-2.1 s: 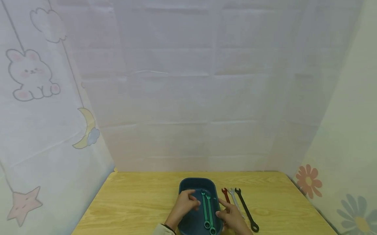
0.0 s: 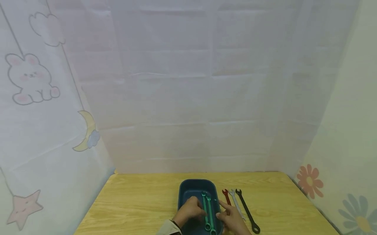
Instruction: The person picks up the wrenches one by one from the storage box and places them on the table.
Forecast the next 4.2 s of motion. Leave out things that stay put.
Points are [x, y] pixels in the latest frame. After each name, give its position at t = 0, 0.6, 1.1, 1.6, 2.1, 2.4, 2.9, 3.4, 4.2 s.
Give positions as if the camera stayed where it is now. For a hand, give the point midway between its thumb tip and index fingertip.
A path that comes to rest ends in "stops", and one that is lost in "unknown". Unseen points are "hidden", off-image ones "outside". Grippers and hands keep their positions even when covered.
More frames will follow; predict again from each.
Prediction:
left hand: [209, 218] [211, 213] [211, 211] [211, 209] [210, 209] [210, 210] [207, 211] [207, 211] [204, 211]

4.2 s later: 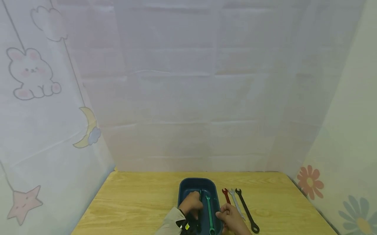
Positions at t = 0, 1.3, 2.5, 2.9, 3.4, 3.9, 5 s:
green combination wrench: [199, 208] [199, 206] [197, 204] [195, 203] [195, 202] [193, 201] [191, 199]
left hand: [203, 210] [202, 209] [200, 205] [199, 205] [197, 203] [196, 202] [194, 201]

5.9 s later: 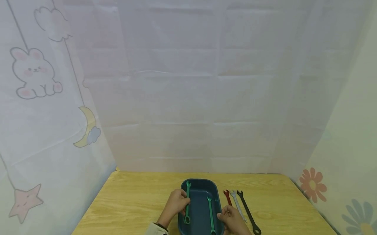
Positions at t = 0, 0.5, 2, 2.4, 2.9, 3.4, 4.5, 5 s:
green combination wrench: [188, 202] [185, 202] [178, 201] [177, 202] [173, 202] [172, 204] [170, 209] [170, 210]
left hand: [192, 203] [190, 202] [183, 201] [182, 201] [179, 202] [177, 205] [174, 210] [173, 213]

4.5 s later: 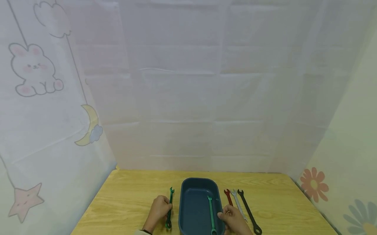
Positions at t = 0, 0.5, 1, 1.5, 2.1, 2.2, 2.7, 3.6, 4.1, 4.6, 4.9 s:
left hand: [175, 209] [173, 212] [174, 214] [173, 212] [174, 210] [174, 210] [174, 208] [173, 204] [173, 202] [174, 198] [175, 197]

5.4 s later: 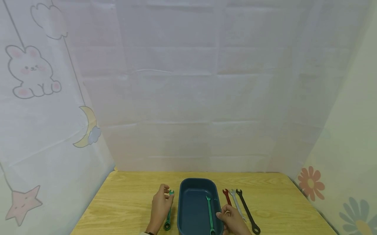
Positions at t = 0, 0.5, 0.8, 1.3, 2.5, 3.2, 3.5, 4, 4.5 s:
left hand: [176, 193] [177, 191] [178, 190] [179, 189] [186, 187] [189, 189] [191, 189] [196, 191] [199, 192]

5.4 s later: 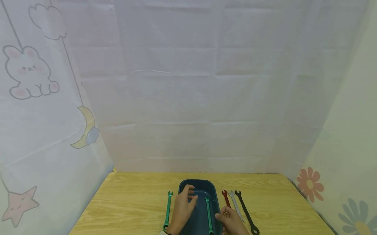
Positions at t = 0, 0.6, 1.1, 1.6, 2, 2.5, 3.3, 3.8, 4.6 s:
left hand: [201, 194] [204, 195] [206, 195] [210, 195] [211, 195] [212, 201] [213, 203] stops

